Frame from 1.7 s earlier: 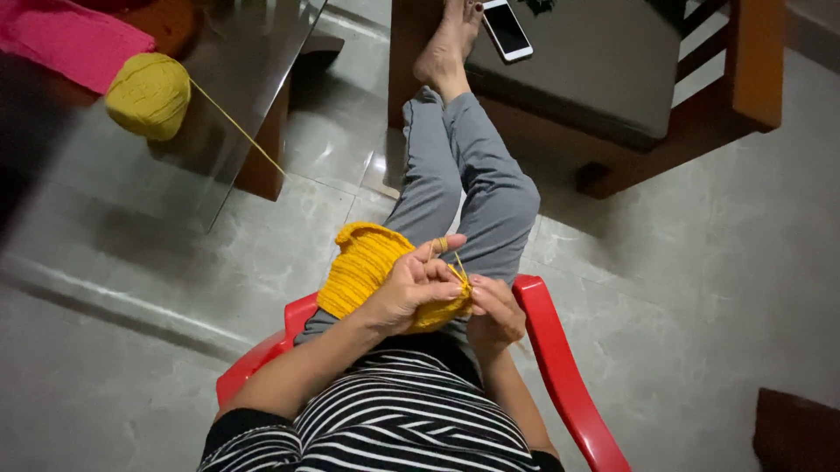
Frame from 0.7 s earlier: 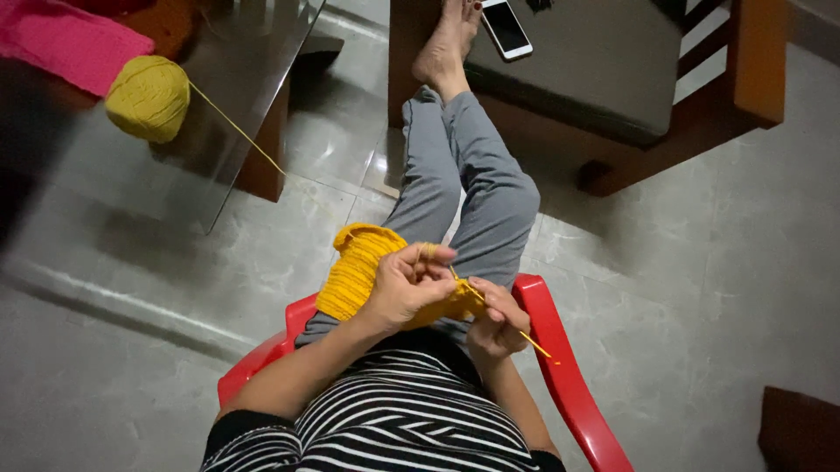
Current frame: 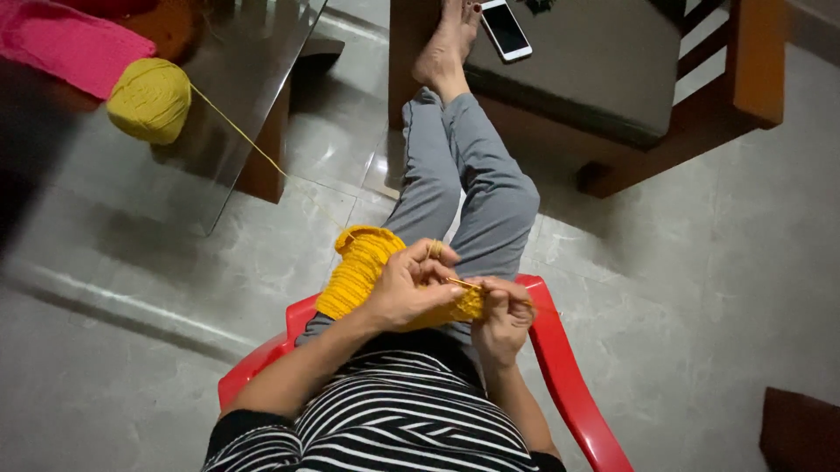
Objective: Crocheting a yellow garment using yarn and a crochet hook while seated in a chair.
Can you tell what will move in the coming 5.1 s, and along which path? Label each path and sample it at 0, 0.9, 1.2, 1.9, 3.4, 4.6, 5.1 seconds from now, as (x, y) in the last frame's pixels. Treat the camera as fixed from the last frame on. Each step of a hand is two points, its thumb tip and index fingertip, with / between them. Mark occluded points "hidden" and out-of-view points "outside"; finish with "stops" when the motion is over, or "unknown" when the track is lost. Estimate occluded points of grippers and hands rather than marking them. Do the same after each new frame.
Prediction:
gold crochet hook: (496, 292) (504, 302) (490, 297) (528, 311) (513, 317) (519, 331) (511, 309)
left hand: (457, 291)/(454, 258) (475, 310)/(434, 214) (469, 301)/(451, 225) (460, 301)/(459, 224) (458, 286)/(457, 233) (442, 315)/(476, 272) (460, 310)/(463, 241)
right hand: (502, 288)/(490, 285) (506, 301)/(495, 295) (472, 296)/(479, 290) (526, 303)/(510, 300) (494, 305)/(490, 293) (502, 328)/(491, 317) (497, 306)/(490, 299)

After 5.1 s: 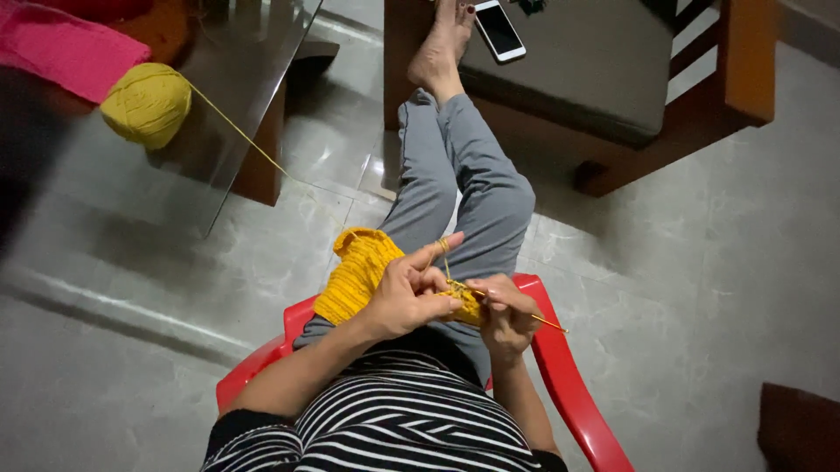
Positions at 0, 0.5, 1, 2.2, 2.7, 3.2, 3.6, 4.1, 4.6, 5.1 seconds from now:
gold crochet hook: (509, 307) (514, 321) (503, 317) (495, 319) (497, 326) (502, 321) (514, 324) (515, 320) (508, 302) (502, 290)
left hand: (459, 308)/(461, 240) (456, 301)/(464, 246) (464, 305)/(465, 246) (452, 286)/(448, 240) (450, 284)/(446, 245) (452, 283)/(454, 248) (461, 306)/(462, 249) (446, 312)/(467, 271) (450, 305)/(465, 273) (463, 302)/(468, 264)
right hand: (495, 304)/(489, 298) (493, 311)/(490, 304) (483, 307)/(479, 299) (475, 308)/(473, 299) (478, 312)/(474, 303) (488, 315)/(484, 304) (488, 309)/(485, 304) (504, 318)/(492, 309) (506, 300)/(495, 296) (493, 282)/(482, 280)

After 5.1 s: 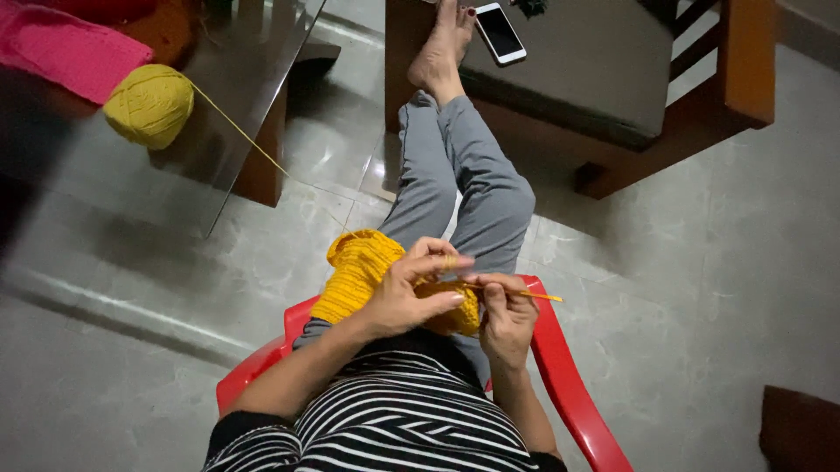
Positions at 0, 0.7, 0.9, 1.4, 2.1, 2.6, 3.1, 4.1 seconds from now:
yellow crocheted garment: (370, 278) (370, 269) (366, 269) (368, 278) (398, 298) (371, 277) stops
gold crochet hook: (501, 290) (488, 276) (488, 278) (494, 292) (502, 278) (506, 315) (500, 293) (504, 279)
left hand: (463, 302)/(467, 264) (449, 300)/(460, 250) (455, 297)/(462, 252) (464, 289)/(467, 251) (407, 270)/(397, 282) (468, 310)/(441, 215) (463, 305)/(439, 214) (456, 303)/(454, 228)
right hand: (493, 282)/(482, 280) (483, 267)/(471, 267) (484, 273)/(473, 271) (475, 280)/(465, 275) (491, 270)/(483, 272) (482, 296)/(484, 286) (506, 291)/(494, 287) (515, 275)/(499, 274)

